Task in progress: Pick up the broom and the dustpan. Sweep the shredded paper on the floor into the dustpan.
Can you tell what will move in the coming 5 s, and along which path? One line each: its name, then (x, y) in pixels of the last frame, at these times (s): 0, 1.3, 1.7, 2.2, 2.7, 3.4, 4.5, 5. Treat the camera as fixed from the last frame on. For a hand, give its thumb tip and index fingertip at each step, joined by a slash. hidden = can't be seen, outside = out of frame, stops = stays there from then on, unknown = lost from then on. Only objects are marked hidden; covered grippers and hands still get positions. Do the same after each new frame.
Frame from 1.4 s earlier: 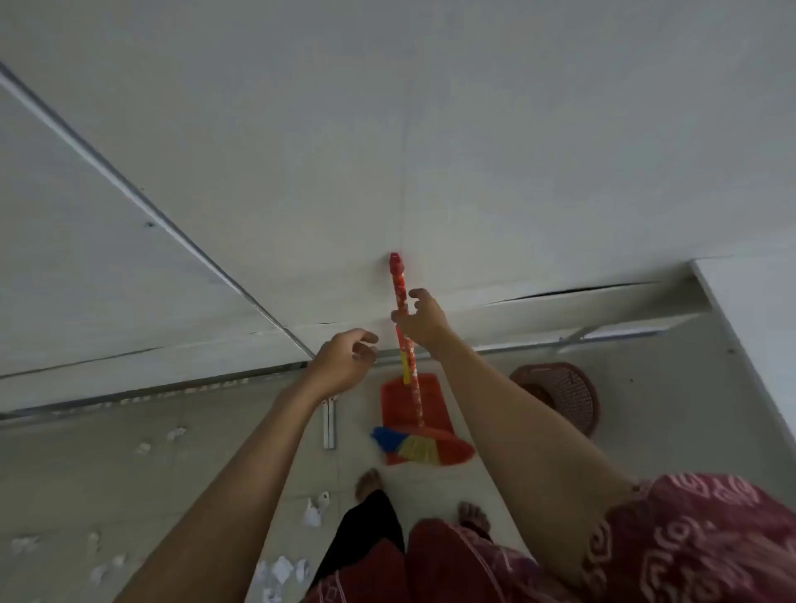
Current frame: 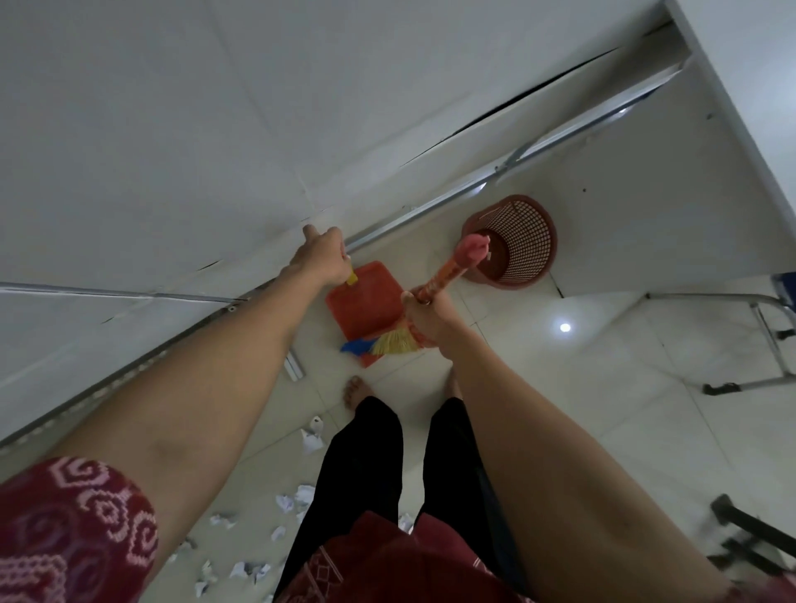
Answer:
orange broom with multicolored bristles: (410, 317) (488, 483) outside outside outside outside outside outside
red dustpan with yellow handle: (366, 302) (326, 472) outside outside outside outside outside outside
left hand: (344, 255)/(337, 254) (375, 511)/(372, 518) outside outside outside outside outside outside
right hand: (407, 298)/(403, 307) (519, 443)/(531, 454) (539, 493)/(556, 499) outside/(524, 597) outside outside outside outside

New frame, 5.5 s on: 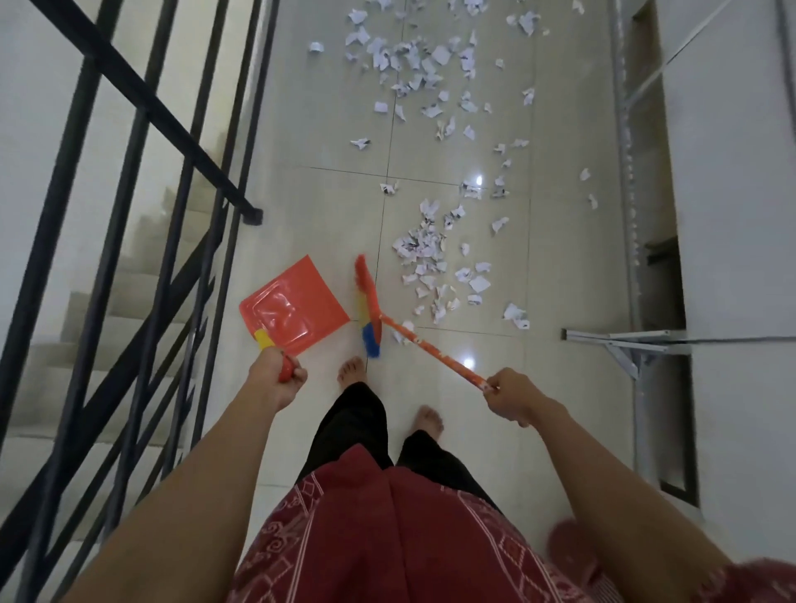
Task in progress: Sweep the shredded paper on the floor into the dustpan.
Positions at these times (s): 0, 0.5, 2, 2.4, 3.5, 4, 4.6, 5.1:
orange broom with multicolored bristles: (423, 344) (478, 343) (491, 287) (463, 243) (460, 238) (479, 289) (458, 293) (465, 267)
red dustpan with yellow handle: (292, 308) (397, 360) (383, 262) (369, 238) (396, 226) (378, 270) (409, 286) (408, 267)
pile of shredded white paper: (432, 259) (441, 262) (440, 249) (432, 243) (400, 244) (370, 280) (393, 291) (381, 275)
left hand: (286, 358)/(288, 350) (371, 403)/(376, 391) (362, 290)/(367, 278) (326, 244)/(323, 245) (362, 247)/(354, 245) (332, 299)/(327, 301) (380, 310)/(376, 311) (379, 300)/(375, 297)
right hand: (489, 387)/(492, 398) (533, 407)/(531, 395) (485, 345)/(489, 344) (467, 303)/(471, 303) (471, 328)/(478, 318) (478, 370)/(485, 365) (500, 357)/(497, 362) (488, 349)/(492, 336)

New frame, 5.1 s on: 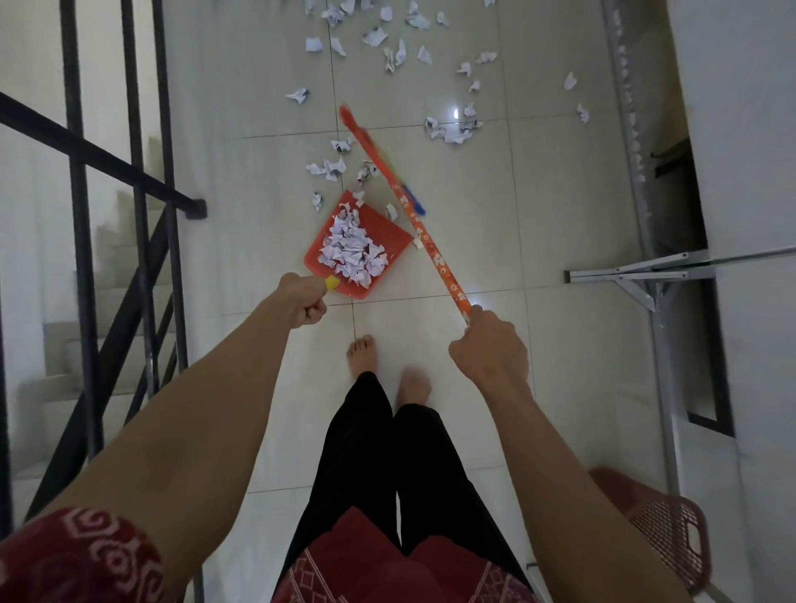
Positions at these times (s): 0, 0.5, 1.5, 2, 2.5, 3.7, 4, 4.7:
orange broom with multicolored bristles: (423, 236) (413, 253) (420, 288) (397, 284) (345, 199) (327, 147) (327, 182) (362, 172)
red dustpan with yellow handle: (356, 246) (351, 270) (361, 285) (356, 284) (287, 278) (271, 209) (270, 221) (270, 205)
pile of shredded white paper: (351, 249) (345, 272) (357, 285) (351, 284) (281, 280) (267, 210) (272, 219) (269, 205)
left hand: (328, 294)/(322, 293) (311, 319)/(315, 313) (330, 330)/(326, 327) (317, 336)/(317, 329) (259, 339)/(261, 333) (237, 261)/(238, 251) (235, 271)/(237, 263) (238, 268)/(230, 270)
right hand: (466, 336)/(470, 317) (454, 312)/(456, 300) (457, 376)/(464, 372) (444, 390)/(447, 380) (403, 271)/(407, 267) (368, 161)/(367, 158) (378, 180)/(380, 181) (446, 223)/(458, 235)

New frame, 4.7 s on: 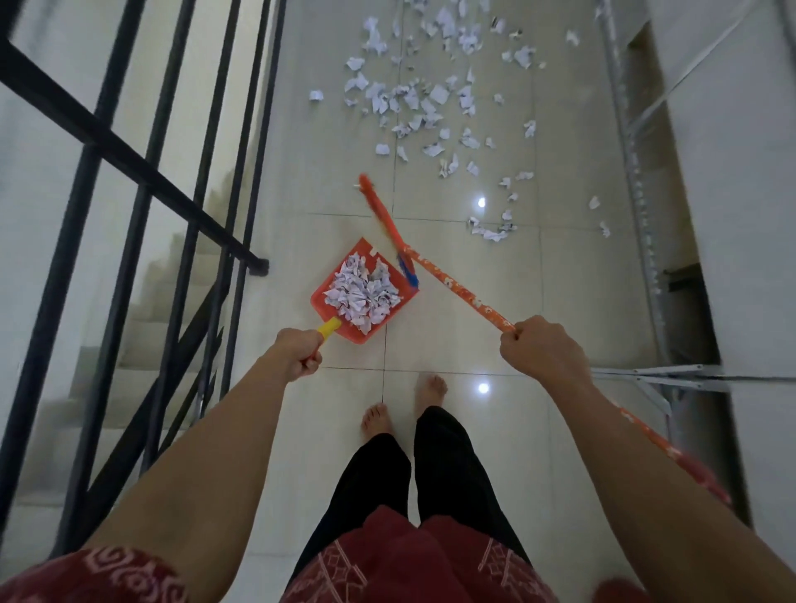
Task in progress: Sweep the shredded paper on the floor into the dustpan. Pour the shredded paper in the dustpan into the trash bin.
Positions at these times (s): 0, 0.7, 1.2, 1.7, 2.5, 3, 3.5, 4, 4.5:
orange broom with multicolored bristles: (448, 281) (617, 401) outside outside outside outside outside outside outside
red dustpan with yellow handle: (363, 292) (484, 352) (625, 480) (763, 590) outside outside outside outside outside
pile of shredded white paper: (362, 292) (442, 302) (528, 360) (606, 423) (701, 549) outside outside outside outside
left hand: (328, 339)/(322, 340) (414, 385)/(412, 385) (524, 476)/(522, 469) (645, 527)/(655, 526) outside outside outside outside outside
right hand: (513, 331)/(520, 340) (639, 498)/(636, 505) outside outside outside outside outside outside outside

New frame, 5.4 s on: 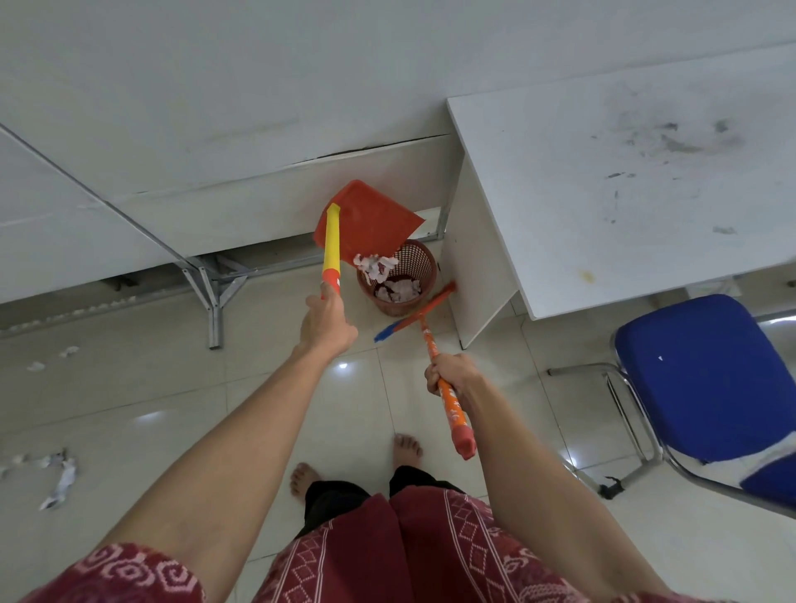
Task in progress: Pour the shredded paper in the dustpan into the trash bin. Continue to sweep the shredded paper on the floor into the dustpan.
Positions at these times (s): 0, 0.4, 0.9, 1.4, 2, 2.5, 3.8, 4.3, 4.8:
orange broom with multicolored bristles: (430, 346) (428, 342) (430, 360) (364, 395) (147, 481) (1, 540) outside outside outside
red dustpan with yellow handle: (367, 225) (379, 217) (355, 224) (256, 283) (8, 497) outside outside outside outside
left hand: (342, 327)/(325, 286) (341, 332)/(327, 280) (326, 330)/(306, 298) (234, 373)/(236, 374) (34, 582)/(25, 579) outside outside outside outside
right hand: (436, 373)/(435, 363) (434, 370)/(431, 362) (436, 387)/(431, 385) (375, 411)/(375, 423) (184, 496)/(179, 508) (48, 553)/(57, 546) outside outside outside

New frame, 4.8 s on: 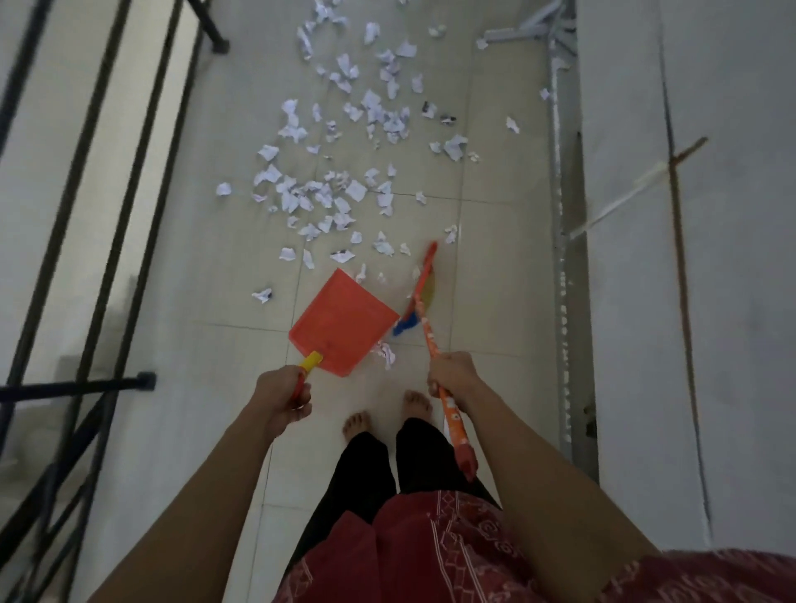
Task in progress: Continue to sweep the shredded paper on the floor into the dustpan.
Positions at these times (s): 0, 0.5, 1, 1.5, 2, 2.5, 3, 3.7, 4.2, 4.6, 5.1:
orange broom with multicolored bristles: (429, 336) (420, 362) (360, 351) (273, 296) (150, 314) (216, 281) (117, 181) (171, 153) (209, 216) (218, 287) (246, 260)
red dustpan with yellow handle: (342, 322) (298, 333) (272, 350) (186, 329) (139, 382) (142, 355) (138, 264) (139, 227) (152, 255) (126, 332) (166, 292)
pile of shredded white paper: (323, 199) (323, 199) (323, 199) (323, 199) (323, 199) (323, 199) (323, 199) (288, 178) (271, 203) (271, 203) (294, 209)
left hand: (306, 379)/(311, 376) (271, 399)/(280, 392) (242, 418)/(245, 412) (171, 401)/(180, 391) (133, 434)/(133, 428) (134, 404)/(137, 401) (122, 313)/(129, 320) (125, 270)/(135, 279) (107, 314)/(114, 308) (97, 351)/(102, 348) (133, 330)/(130, 326)
right hand: (438, 372)/(430, 374) (406, 406)/(411, 402) (371, 379)/(362, 384) (295, 358)/(299, 361) (208, 329)/(207, 337) (253, 319)/(265, 315) (168, 226)/(162, 230) (190, 192)/(179, 188) (248, 276)/(240, 282) (269, 330)/(272, 336) (282, 323)/(283, 330)

